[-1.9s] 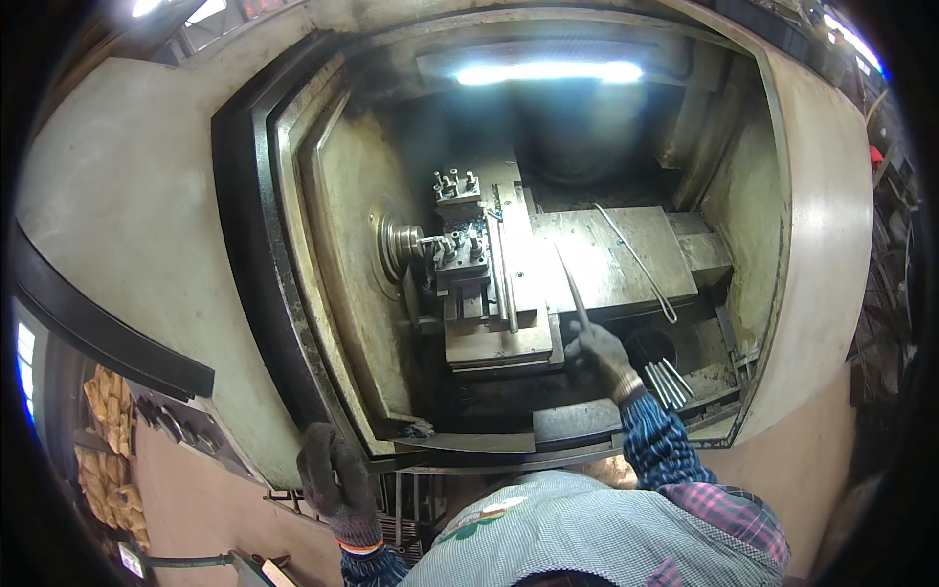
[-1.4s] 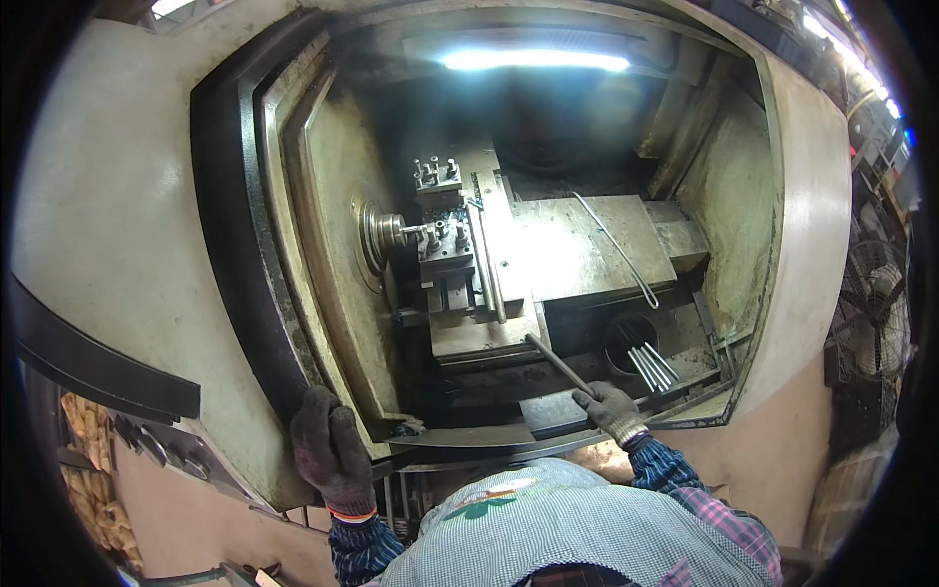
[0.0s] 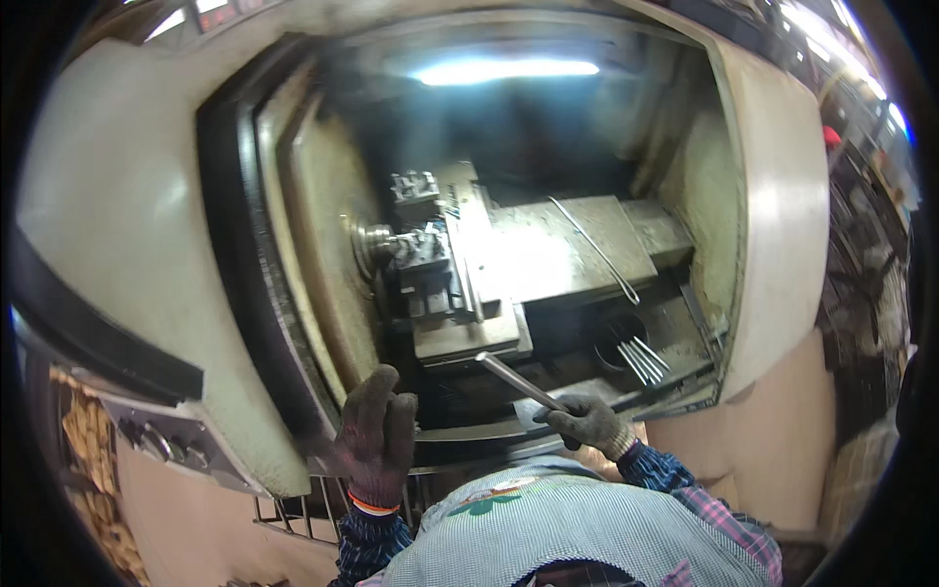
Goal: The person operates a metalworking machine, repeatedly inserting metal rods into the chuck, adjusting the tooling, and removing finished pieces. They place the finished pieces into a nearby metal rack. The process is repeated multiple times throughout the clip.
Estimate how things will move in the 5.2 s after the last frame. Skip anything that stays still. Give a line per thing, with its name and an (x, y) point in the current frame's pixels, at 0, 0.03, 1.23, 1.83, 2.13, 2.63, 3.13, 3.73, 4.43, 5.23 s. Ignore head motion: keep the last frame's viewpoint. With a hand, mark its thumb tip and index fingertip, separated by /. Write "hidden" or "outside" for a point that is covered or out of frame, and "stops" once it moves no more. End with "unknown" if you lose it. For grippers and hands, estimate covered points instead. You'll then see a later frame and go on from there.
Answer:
steel rod: (524, 384) (521, 389) (580, 390) (592, 385) (586, 382) (607, 396) (570, 322) (423, 237) (422, 231) (377, 251)
steel rod: (401, 239) (401, 239) (401, 239) (401, 242) (401, 243) (425, 236) (582, 146) (326, 561) (202, 470) (270, 526)
left hand: (400, 400)/(384, 375) (408, 397)/(393, 370) (564, 266)/(536, 228) (394, 243)/(383, 235) (393, 251)/(384, 238) (415, 248)/(410, 244) (583, 185)/(578, 168) (229, 510)/(220, 488) (175, 450)/(155, 440) (242, 449)/(189, 436)
right hand: (546, 420)/(539, 417) (546, 421)/(540, 419) (593, 425)/(592, 435) (600, 422)/(597, 433) (598, 417)/(596, 428) (607, 428)/(609, 445) (593, 350)/(587, 355) (455, 236)/(470, 232) (451, 232)/(458, 226) (397, 279)/(375, 237)

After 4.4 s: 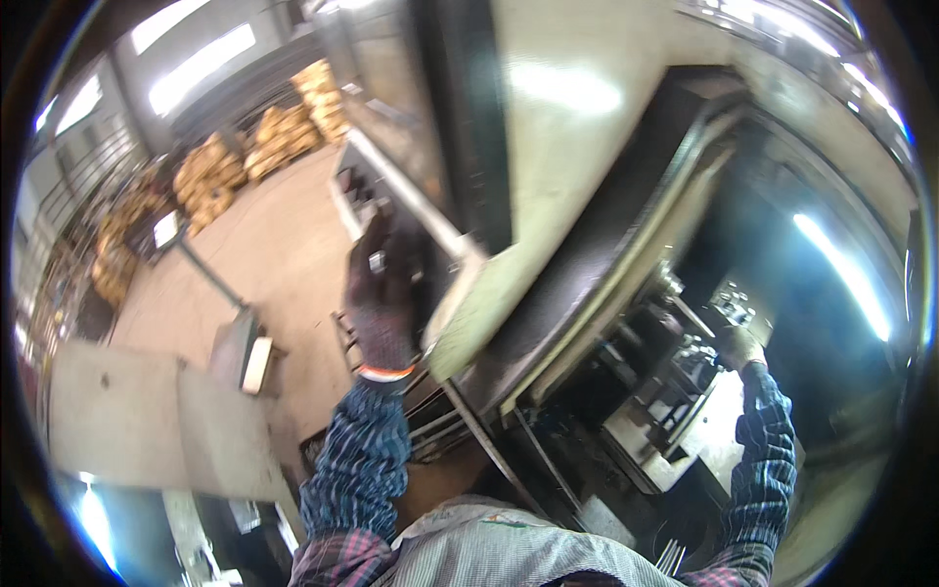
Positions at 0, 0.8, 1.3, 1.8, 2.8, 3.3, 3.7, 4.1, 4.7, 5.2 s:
steel rod: (693, 317) (671, 303) hidden hidden hidden hidden hidden hidden hidden hidden
steel rod: (379, 267) (363, 362) (356, 408) (227, 514) (226, 526) (234, 531) (237, 527) stops
left hand: (396, 243)/(383, 216) (442, 303)/(423, 251) (397, 371)/(398, 341) (168, 502)/(180, 475) (175, 531)/(171, 519) (184, 544)/(182, 535) (195, 538)/(194, 531) (202, 536)/(200, 527) (215, 537)/(196, 516) (214, 535)/(207, 522)
right hand: (707, 343)/(714, 343) (662, 336)/(679, 292) (424, 505)/(415, 450) (274, 519)/(261, 502) (234, 523)/(237, 521) (244, 527)/(239, 525) (247, 525)/(244, 521) (256, 519)/(250, 517) stops

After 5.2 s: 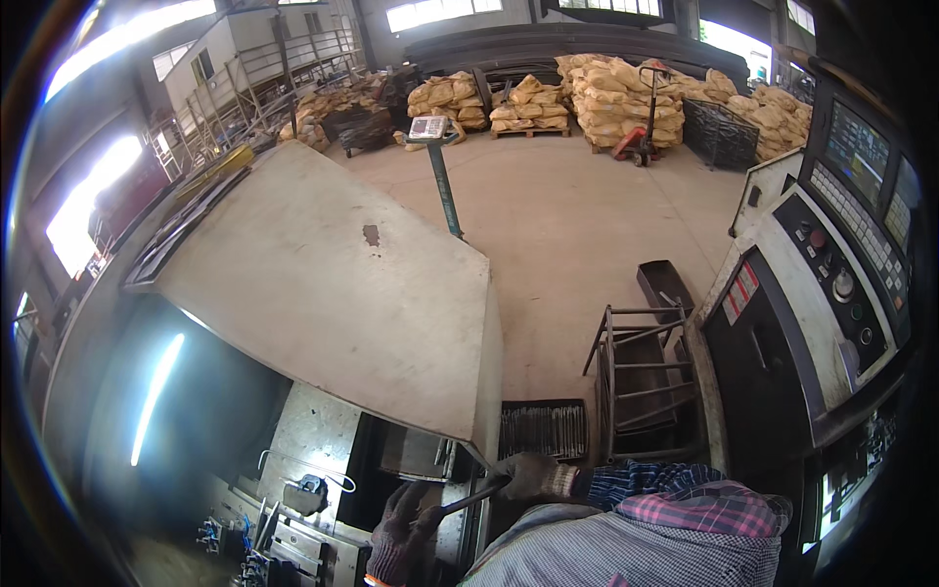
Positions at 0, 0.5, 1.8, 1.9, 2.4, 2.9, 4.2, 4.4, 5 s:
steel rod: (469, 500) (469, 504) (478, 494) (473, 498) (451, 489) (450, 496) (245, 553) (250, 560) (254, 542)
steel rod: (237, 580) (237, 580) (237, 580) (237, 580) (237, 580) (252, 566) hidden hidden hidden
left hand: (443, 514)/(420, 486) (435, 521)/(423, 495) (444, 509)/(428, 482) (432, 508)/(419, 481) (232, 509)/(232, 508) (257, 570)/(254, 570) unknown
right hand: (499, 499)/(486, 489) (496, 502)/(485, 493) (510, 486)/(493, 479) (507, 487)/(493, 482) (500, 487)/(499, 477) (506, 488)/(498, 483) (254, 533)/(257, 517) (257, 539)/(259, 523) (260, 527)/(257, 509)

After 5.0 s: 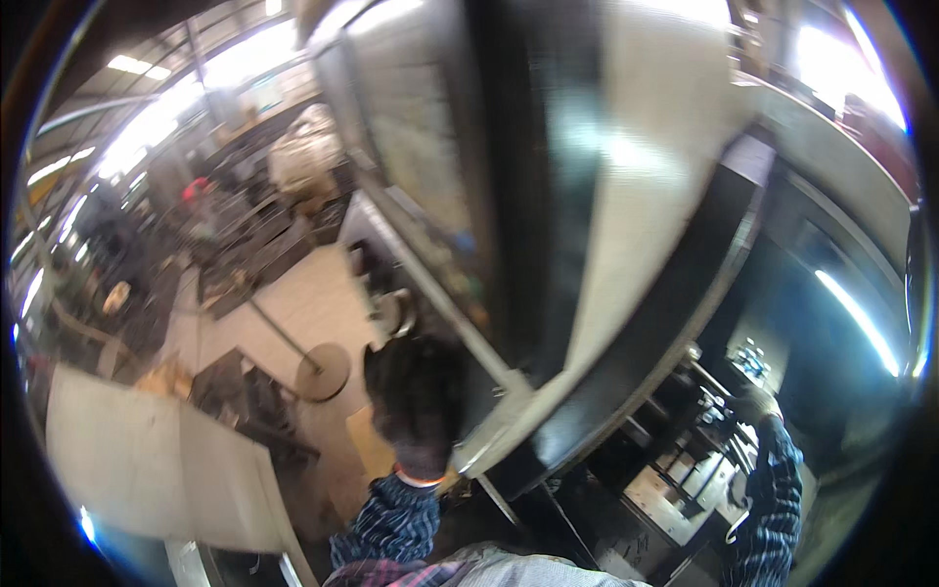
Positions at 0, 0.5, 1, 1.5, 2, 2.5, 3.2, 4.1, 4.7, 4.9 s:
steel rod: (712, 380) (692, 365) (682, 359) (726, 386) hidden hidden hidden hidden hidden hidden
bunch of steel rods: hidden hidden hidden hidden hidden hidden hidden (256, 544) (257, 543) (258, 568)
left hand: (422, 377)/(411, 349) (426, 369)/(415, 344) (442, 404)/(433, 376) (618, 505)/(625, 469) outside unknown
right hand: (724, 397)/(736, 395) (683, 390)/(697, 365) (676, 365)/(699, 360) (699, 482)/(752, 435) unknown

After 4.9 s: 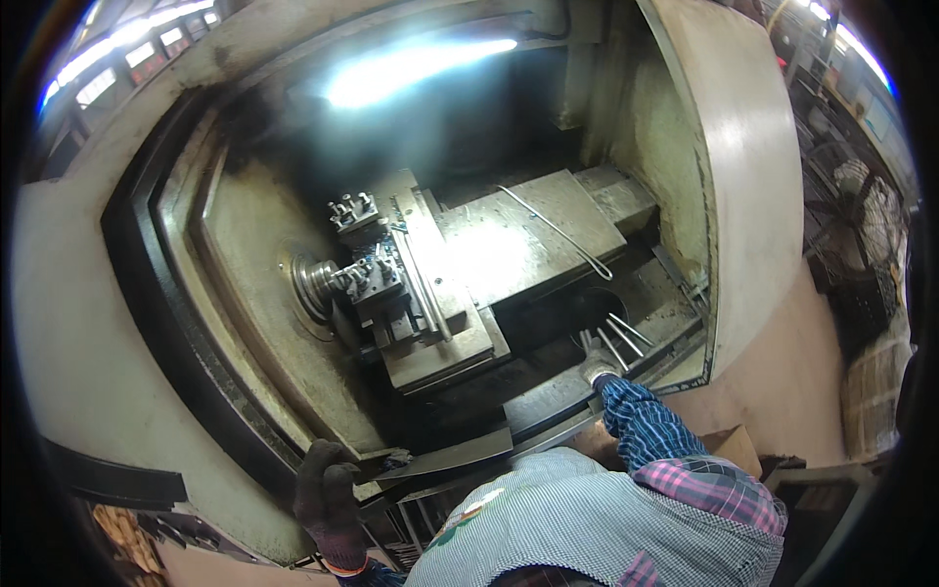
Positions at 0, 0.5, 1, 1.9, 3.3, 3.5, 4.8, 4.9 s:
steel rod: (342, 274) (342, 274) (342, 274) (342, 274) (342, 274) (330, 285) (273, 539) (318, 575)
bunch of steel rods: (596, 349) (563, 349) (483, 272) (468, 273) stops
steel rod: hidden hidden hidden (518, 284) (579, 349) (598, 363) (379, 258) (362, 264)
left hand: (333, 469)/(329, 449) (329, 470)/(329, 449) (342, 461)/(337, 440) (349, 460)/(343, 439) (422, 219)/(406, 214) (335, 277)/(330, 272) (222, 538)/(226, 523) (224, 566)/(220, 550)
right hand: (587, 362)/(598, 344) (574, 399)/(584, 359) (502, 301)/(512, 272) (528, 319)/(539, 311) (593, 383)/(584, 378) (617, 397)/(613, 396) (413, 255)/(424, 248) (392, 254)/(405, 246)

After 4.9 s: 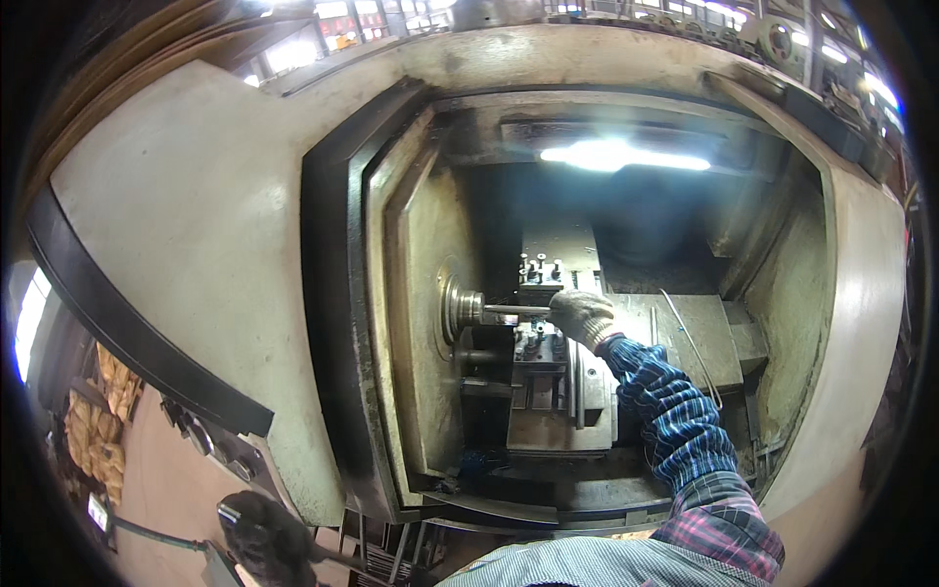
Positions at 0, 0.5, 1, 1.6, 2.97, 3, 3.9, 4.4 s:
steel rod: (326, 553) (273, 522) (268, 510) (284, 486) hidden hidden hidden hidden
steel rod: (516, 310) (501, 310) (482, 304) (490, 311) hidden hidden hidden hidden
left hand: (247, 508)/(252, 492) (209, 473)/(200, 458) (226, 470)/(209, 457) (287, 471)/(248, 445) unknown
right hand: (548, 313)/(560, 311) (526, 318)/(533, 308) (479, 331)/(494, 307) (495, 348)/(482, 302) outside outside unknown

